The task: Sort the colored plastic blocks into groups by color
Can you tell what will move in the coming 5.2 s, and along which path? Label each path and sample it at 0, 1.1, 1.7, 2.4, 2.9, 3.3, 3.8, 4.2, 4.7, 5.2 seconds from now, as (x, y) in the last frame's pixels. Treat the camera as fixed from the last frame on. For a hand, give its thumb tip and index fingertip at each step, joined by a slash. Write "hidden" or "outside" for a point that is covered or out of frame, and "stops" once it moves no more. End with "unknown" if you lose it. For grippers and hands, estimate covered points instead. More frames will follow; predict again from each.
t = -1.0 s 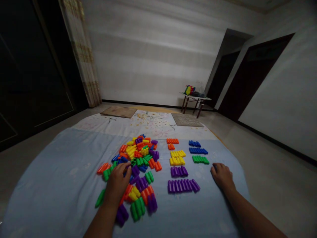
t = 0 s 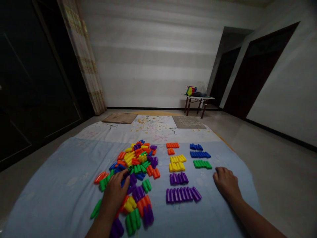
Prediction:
green plastic block: (145, 166) (155, 161) (162, 168) (192, 162) (195, 161) stops
orange plastic block: (150, 171) (150, 171) (150, 171) (150, 171) (150, 171) (150, 171) (150, 171) (150, 171) (152, 175) (155, 180)
left hand: (128, 176)/(128, 171) (154, 166)/(154, 163) (161, 171)/(163, 166) (190, 165)/(191, 160) (193, 163)/(192, 161) (193, 159)/(191, 152) (145, 158)/(144, 156) (139, 170)/(139, 167) (150, 171)/(152, 167) (155, 176)/(151, 179)
right hand: (216, 173)/(216, 170) (216, 169)/(215, 167) (216, 167)/(214, 166) (216, 167)/(214, 166) (216, 167)/(213, 166) (219, 168)/(216, 165) stops

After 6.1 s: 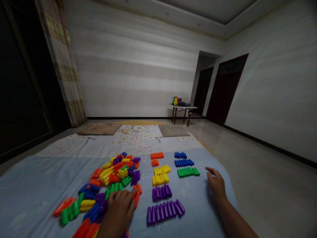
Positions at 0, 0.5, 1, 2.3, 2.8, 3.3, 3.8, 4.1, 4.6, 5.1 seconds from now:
orange plastic block: (136, 199) (136, 199) hidden (155, 156) stops
purple plastic block: (134, 180) (134, 180) (134, 180) (134, 180) (135, 182) (136, 184) (139, 208) (138, 211) (146, 212) (148, 213)
right hand: (208, 172)/(205, 168) (198, 168)/(196, 164) (196, 165)/(193, 162) (194, 167)/(190, 164) stops

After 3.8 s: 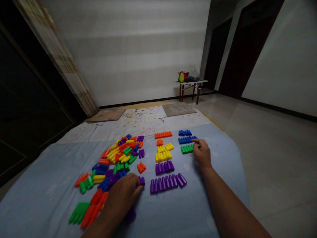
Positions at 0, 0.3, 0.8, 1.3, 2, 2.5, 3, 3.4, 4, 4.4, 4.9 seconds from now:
orange plastic block: (141, 168) (141, 168) (141, 168) (141, 168) (141, 168) (141, 168) (141, 168) (141, 168) (141, 168) (141, 166) (147, 145)
purple plastic block: (142, 181) (141, 184) (148, 184) (150, 185) (153, 186) stops
left hand: (141, 187)/(140, 188) (140, 188)/(138, 182) (147, 189)/(148, 179) (175, 186)/(174, 172) (184, 187)/(181, 173) (182, 186)/(182, 174) (185, 188)/(181, 173) (183, 186)/(181, 173) (153, 166)/(150, 157) (142, 169)/(140, 165) (147, 149)/(146, 142)

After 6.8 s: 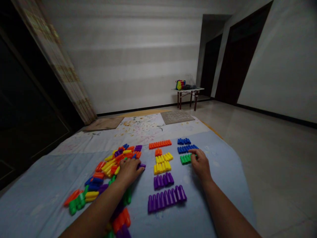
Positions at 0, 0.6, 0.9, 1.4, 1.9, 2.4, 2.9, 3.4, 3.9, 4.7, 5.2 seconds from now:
purple plastic block: (142, 166) (144, 173) (143, 175) (145, 176) (145, 175) (170, 193) (173, 195) stops
green plastic block: (127, 197) (127, 197) (127, 197) (127, 197) (127, 197) (127, 197) (127, 197) (130, 195) (138, 187) (138, 186) (154, 172)
left hand: (143, 168)/(142, 164) (145, 178)/(145, 169) (142, 181)/(144, 171) (143, 181)/(143, 173) (147, 179)/(143, 175) (170, 203)/(170, 186) (162, 195)/(160, 181) (122, 197)/(135, 192) (141, 190)/(139, 177) (136, 192)/(140, 182) (154, 178)/(153, 170)
right hand: (193, 155)/(189, 153) (194, 155)/(189, 153) (194, 155)/(189, 153) (194, 155)/(189, 152) (194, 155)/(189, 152) (194, 154)/(189, 152) (194, 154)/(190, 152) (195, 155)/(189, 153) (194, 155)/(189, 153) (194, 155)/(189, 152) (206, 151)/(201, 148)

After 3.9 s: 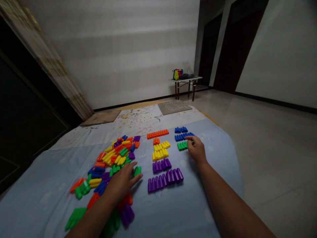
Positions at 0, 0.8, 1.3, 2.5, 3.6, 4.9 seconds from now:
green plastic block: (137, 172) (138, 171) (152, 158) (179, 143) (181, 146) (181, 146)
left hand: (140, 175)/(138, 164) (136, 177)/(140, 168) (152, 164)/(151, 156) (180, 146)/(177, 137) (107, 174)/(108, 170) (112, 173)/(112, 167)
right hand: (190, 141)/(185, 139) (190, 141)/(185, 139) (201, 137)/(197, 134) (207, 136)/(204, 133) (189, 142)/(186, 140) (198, 147)/(195, 145)

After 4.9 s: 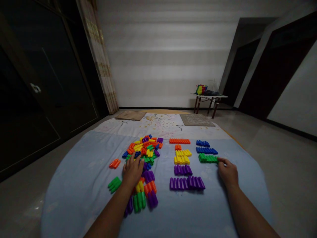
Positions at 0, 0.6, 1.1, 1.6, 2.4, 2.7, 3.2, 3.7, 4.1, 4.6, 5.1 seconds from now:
purple plastic block: hidden (153, 168) (157, 171) (163, 167) (165, 168) (180, 176) (184, 180) stops
left hand: (141, 161)/(140, 156) (149, 150)/(152, 149) (156, 171)/(159, 165) (166, 171)/(164, 161) (166, 172)/(166, 165) (180, 180)/(181, 171) (186, 187)/(186, 177) (183, 181)/(181, 170) (153, 162)/(152, 160) (154, 173)/(153, 170) (151, 176)/(154, 174)

